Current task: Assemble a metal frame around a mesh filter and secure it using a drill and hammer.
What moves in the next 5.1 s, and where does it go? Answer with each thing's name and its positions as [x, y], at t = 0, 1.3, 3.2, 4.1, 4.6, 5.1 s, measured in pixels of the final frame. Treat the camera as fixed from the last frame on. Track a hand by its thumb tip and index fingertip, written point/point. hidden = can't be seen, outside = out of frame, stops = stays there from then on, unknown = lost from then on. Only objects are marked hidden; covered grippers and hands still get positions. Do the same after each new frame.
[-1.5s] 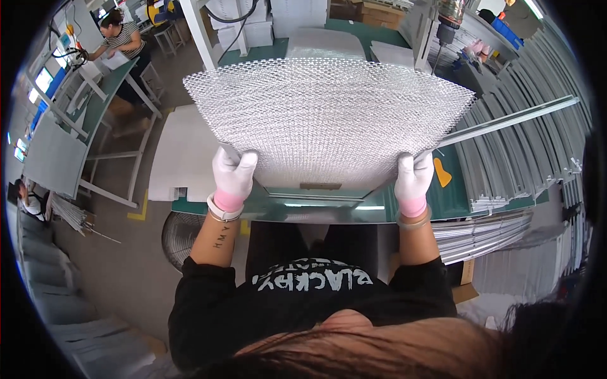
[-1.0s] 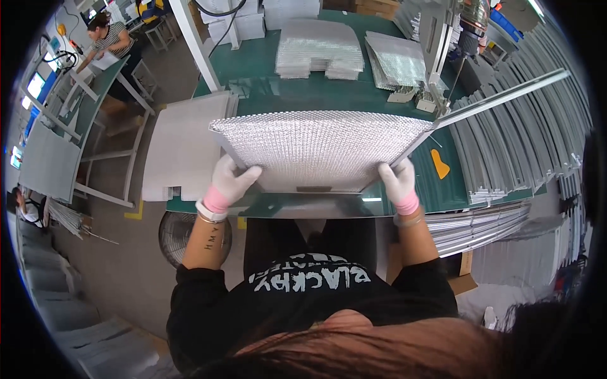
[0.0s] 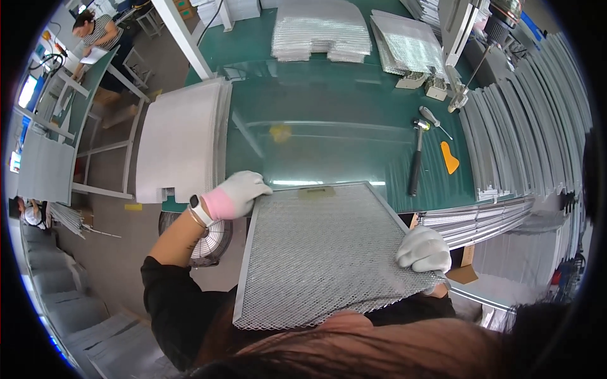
metal-framed mesh filter: [318, 251] [335, 170] [312, 163] [315, 167] [290, 185] [289, 177]
left hand: [261, 199]/[271, 192] [231, 172]/[230, 168] [223, 149]/[221, 130] [226, 148]/[224, 134] [241, 152]/[231, 141] [245, 125]/[198, 118]
right hand: [429, 291]/[416, 267] [430, 141]/[416, 136] [421, 138]/[472, 116] [425, 148]/[407, 127] [359, 171]/[314, 155] [350, 150]/[297, 130]

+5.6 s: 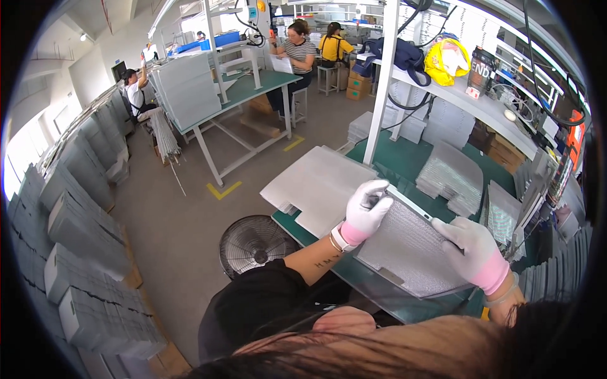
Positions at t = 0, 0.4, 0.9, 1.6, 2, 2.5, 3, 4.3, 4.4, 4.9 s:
metal-framed mesh filter: [410, 246] [408, 248] [444, 229] [428, 232] [432, 235] [429, 233] [428, 231] [432, 229] stops
hammer with black handle and yellow tip: [474, 296] [474, 296] [474, 296] [504, 308] [543, 285] [512, 287] [473, 311] [452, 312] stops
orange drill with grey screw feeder: [567, 166] [567, 166] [567, 166] [567, 166] [567, 166] [567, 166] [567, 166] [554, 220] [547, 231] [538, 240]
left hand: [391, 201]/[386, 183] [388, 207]/[387, 194] [445, 204]/[460, 195] [470, 290]/[489, 266] [476, 281]/[494, 258] [475, 279]/[495, 257] [476, 280]/[481, 271] stops
right hand: [451, 245]/[437, 222] [450, 251]/[437, 228] [456, 318]/[471, 312] [469, 338]/[490, 325] [498, 351]/[523, 328] [487, 349]/[508, 320] [459, 336]/[472, 320] unknown

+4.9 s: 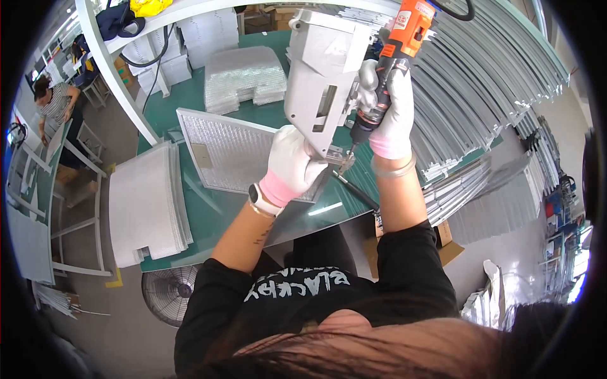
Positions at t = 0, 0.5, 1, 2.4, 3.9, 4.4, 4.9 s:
metal-framed mesh filter: [245, 156] [244, 159] [241, 163] [243, 161] [239, 159] [229, 169] [219, 179]
orange drill with grey screw feeder: [384, 78] [398, 78] [422, 69] [421, 78] [339, 42] [327, 47] [340, 53]
left hand: [334, 158]/[330, 145] [329, 161]/[327, 147] [329, 169]/[328, 153] [326, 161]/[318, 139] [331, 155]/[326, 153] [336, 163]/[329, 162] [328, 162]/[324, 157]
right hand: [411, 63]/[389, 45] [424, 55]/[401, 47] [440, 46]/[422, 38] [436, 67]/[416, 55] [345, 12]/[319, 4] [361, 30]/[287, 15] [369, 35]/[308, 25]

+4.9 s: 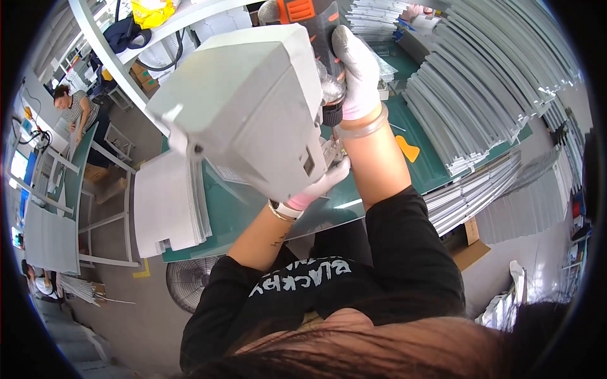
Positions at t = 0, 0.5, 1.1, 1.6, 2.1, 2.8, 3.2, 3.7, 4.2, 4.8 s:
metal-framed mesh filter: [230, 176] [259, 201] [295, 235] [320, 254] [322, 263] [324, 265] [328, 263] [334, 264] [300, 254] [300, 251]
orange drill with grey screw feeder: [318, 47] [371, 23] [372, 42] [349, 104] [348, 120] [344, 139] [349, 155] [351, 160] [344, 45] outside
left hand: [338, 158]/[333, 153] [285, 258]/[278, 255] [273, 204]/[262, 192] [306, 250]/[298, 236] [308, 255]/[301, 243] [311, 255]/[307, 245] [316, 254]/[318, 241] [324, 266]/[323, 248] [283, 242]/[276, 215] [286, 235]/[277, 219]
right hand: [345, 23]/[284, 24] outside [410, 1]/outside [383, 85]/[341, 79] [388, 103]/[338, 111] [380, 134]/[328, 131] [363, 183]/[317, 132] [363, 200]/[314, 146] [341, 32]/outside [387, 27]/outside

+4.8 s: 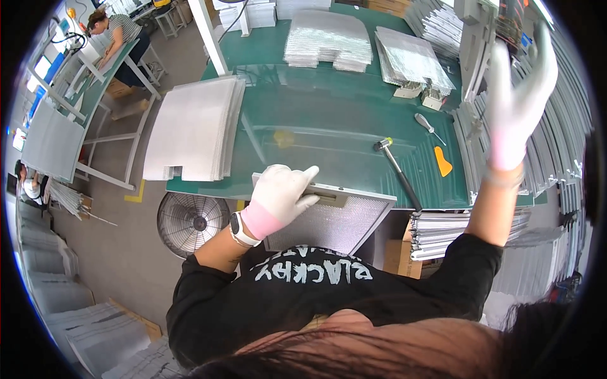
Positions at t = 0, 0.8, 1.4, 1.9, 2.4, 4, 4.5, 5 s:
metal-framed mesh filter: [322, 220] [334, 176] [333, 174] [288, 97] [320, 94] [485, 185] hidden hidden
hammer with black handle and yellow tip: [398, 171] hidden hidden [396, 166] [509, 180] hidden [405, 168] [405, 168]
fine notched mesh sheet: [190, 131] [190, 131] [190, 131] [190, 131] [190, 131] [190, 131] [197, 122] [199, 115]
left hand: [314, 199]/[312, 180] [244, 206]/[256, 195] [266, 209]/[253, 157] [344, 174]/[327, 173] [375, 144]/[374, 114] [223, 129]/[215, 108] [219, 160]/[194, 143] [176, 135]/[168, 133]
right hand: [496, 48]/[522, 20] [405, 149]/[401, 128] [404, 142]/[402, 126] [397, 178]/[407, 168] [495, 200]/[514, 154] [516, 273]/[532, 262] unknown

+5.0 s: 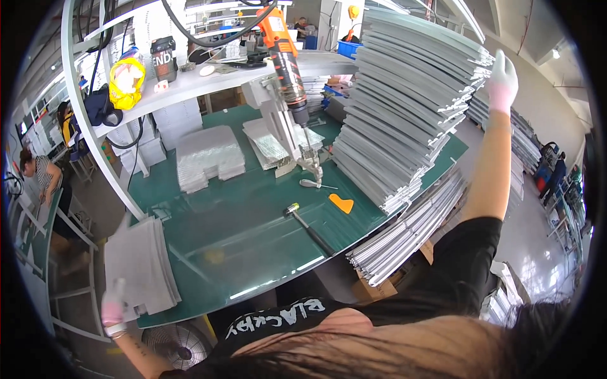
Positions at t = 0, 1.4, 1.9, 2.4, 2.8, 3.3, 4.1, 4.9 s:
fine notched mesh sheet: [133, 265] [229, 248] stops
coarse notched mesh sheet: [209, 152] [204, 152] [202, 153] [204, 153] [204, 155] [203, 152] [200, 154] [197, 159]
left hand: [123, 286]/[116, 286] [191, 172]/[176, 165] [191, 175]/[180, 168] [182, 170]/[173, 170] [179, 178]/[174, 176] [182, 164]/[172, 161] [178, 181]/[167, 166] [174, 205]/[153, 185]
right hand: [494, 53]/[490, 56] [229, 162]/[234, 150] [225, 158]/[228, 151] [227, 146]/[228, 134] [230, 160]/[238, 150] [231, 147]/[237, 139] [225, 156]/[226, 143] [241, 183]/[241, 163]

